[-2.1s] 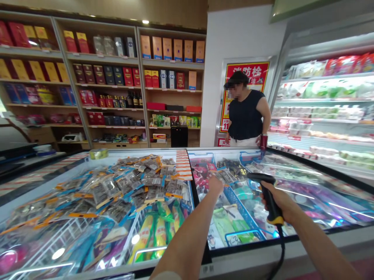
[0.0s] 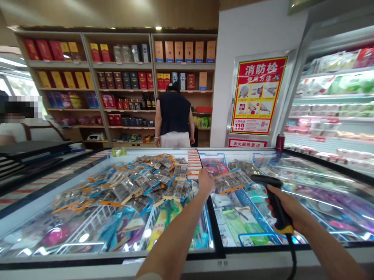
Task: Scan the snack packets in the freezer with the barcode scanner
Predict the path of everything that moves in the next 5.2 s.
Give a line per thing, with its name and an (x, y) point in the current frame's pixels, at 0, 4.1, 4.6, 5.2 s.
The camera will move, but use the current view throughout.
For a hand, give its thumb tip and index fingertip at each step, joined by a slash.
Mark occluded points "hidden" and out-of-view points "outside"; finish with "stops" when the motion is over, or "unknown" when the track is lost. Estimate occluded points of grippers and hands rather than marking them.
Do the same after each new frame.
black and yellow barcode scanner: (275, 201) (307, 155) (253, 165) (250, 163)
orange-edged clear snack packet: hidden (179, 171) (227, 171) (211, 146)
left hand: (211, 177)/(210, 170) (182, 191)/(179, 183) (228, 167)/(223, 167) (212, 152)/(210, 156)
right hand: (266, 188)/(267, 194) (296, 146)/(288, 159) (245, 164)/(242, 165) (241, 155)/(241, 163)

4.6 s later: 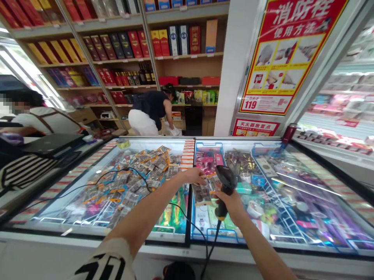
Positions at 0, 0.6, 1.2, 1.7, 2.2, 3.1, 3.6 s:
black and yellow barcode scanner: (225, 191) (221, 190) (209, 188) (248, 193) (244, 194) (202, 190) (216, 195)
orange-edged clear snack packet: (202, 191) (191, 166) (179, 156) (197, 164) (215, 172) hidden hidden
left hand: (205, 185)/(203, 182) (193, 168)/(194, 168) (183, 157)/(183, 157) unknown
right hand: (216, 191)/(218, 186) (215, 182)/(215, 186) (204, 181)/(204, 193) (240, 183)/(242, 193) (237, 185)/(239, 195) (197, 182)/(197, 189) (208, 185)/(207, 193)

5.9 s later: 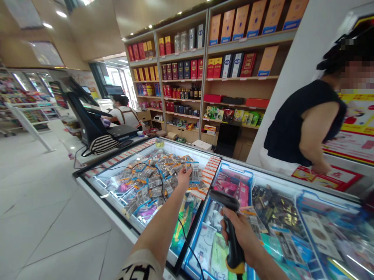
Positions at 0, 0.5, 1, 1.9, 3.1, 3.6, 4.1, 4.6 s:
black and yellow barcode scanner: (230, 228) (232, 230) (238, 231) (235, 228) (262, 232) (235, 220) (221, 214) (225, 218)
blue-edged clear snack packet: hidden (190, 172) (191, 171) (188, 169) (218, 198) (218, 198) hidden hidden
orange-edged clear snack packet: hidden hidden hidden hidden (194, 178) (198, 174) (198, 171) (199, 168)
right hand: (222, 207)/(222, 215) (223, 213)/(224, 223) (230, 216)/(229, 227) (226, 217)/(227, 236) (253, 218)/(255, 235) (230, 208)/(229, 220) (215, 201)/(216, 211) (220, 202)/(218, 209)

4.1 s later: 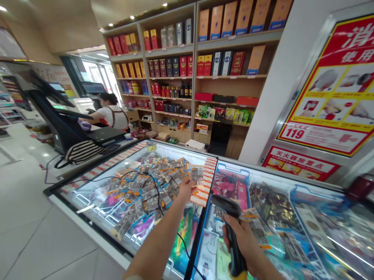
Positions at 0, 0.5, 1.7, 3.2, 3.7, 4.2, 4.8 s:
black and yellow barcode scanner: (231, 230) (236, 234) (235, 235) (253, 224) (232, 213) (233, 221) (224, 235)
orange-edged clear snack packet: (199, 179) (200, 176) (200, 175) (216, 207) (216, 207) hidden hidden
orange-edged clear snack packet: hidden hidden hidden (190, 189) (188, 185) (191, 189) (182, 184)
right hand: (224, 214)/(225, 226) (230, 216)/(227, 223) (229, 211)/(226, 219) (245, 211)/(248, 222) (226, 201)/(228, 212) (225, 208)/(227, 219) (216, 217)/(213, 224)

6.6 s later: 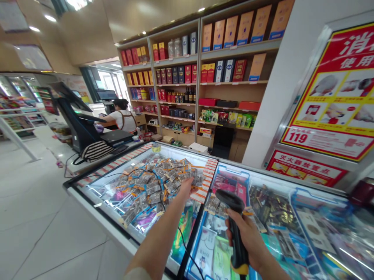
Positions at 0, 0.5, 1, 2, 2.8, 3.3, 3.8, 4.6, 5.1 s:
black and yellow barcode scanner: (235, 226) (274, 239) (253, 219) (211, 200) (199, 229) (195, 225) (199, 219) (194, 218) (196, 215)
orange-edged clear snack packet: (197, 177) (223, 204) (225, 205) hidden hidden hidden hidden hidden hidden
orange-edged clear snack packet: hidden hidden hidden (179, 165) (156, 183) (164, 175) (168, 172) (162, 174) (149, 184)
left hand: (193, 178)/(196, 179) (223, 203)/(220, 200) (217, 197)/(217, 193) (180, 168)/(178, 168) (162, 181)/(159, 180) (168, 176)/(165, 175) (172, 173)/(169, 173) (166, 175)/(165, 176) (152, 179)/(153, 180)
right hand: (227, 209)/(227, 219) (263, 223)/(267, 234) (244, 209)/(246, 221) (206, 193)/(206, 206) (190, 216)/(189, 228) (188, 213)/(187, 226) (193, 205)/(193, 217) (189, 207)/(190, 220) unknown

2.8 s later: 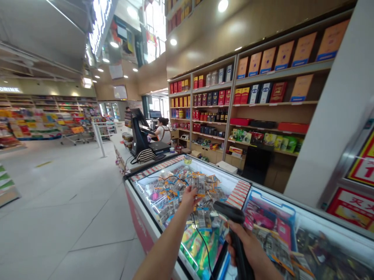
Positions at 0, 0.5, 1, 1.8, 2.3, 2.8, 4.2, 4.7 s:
black and yellow barcode scanner: (236, 236) (231, 232) (235, 228) (230, 226) (232, 224) (233, 223) (286, 258) (253, 235)
orange-edged clear snack packet: (198, 186) (204, 181) (206, 180) (201, 181) (192, 186) (200, 187) (255, 227) hidden
left hand: (198, 188)/(195, 186) (203, 185)/(200, 183) (206, 183)/(203, 182) (201, 184)/(200, 185) (190, 184)/(190, 185) (196, 188)/(197, 188) (215, 217)/(211, 210) unknown
right hand: (228, 221)/(226, 233) (225, 219)/(224, 231) (229, 213)/(228, 225) (226, 214)/(226, 227) unknown

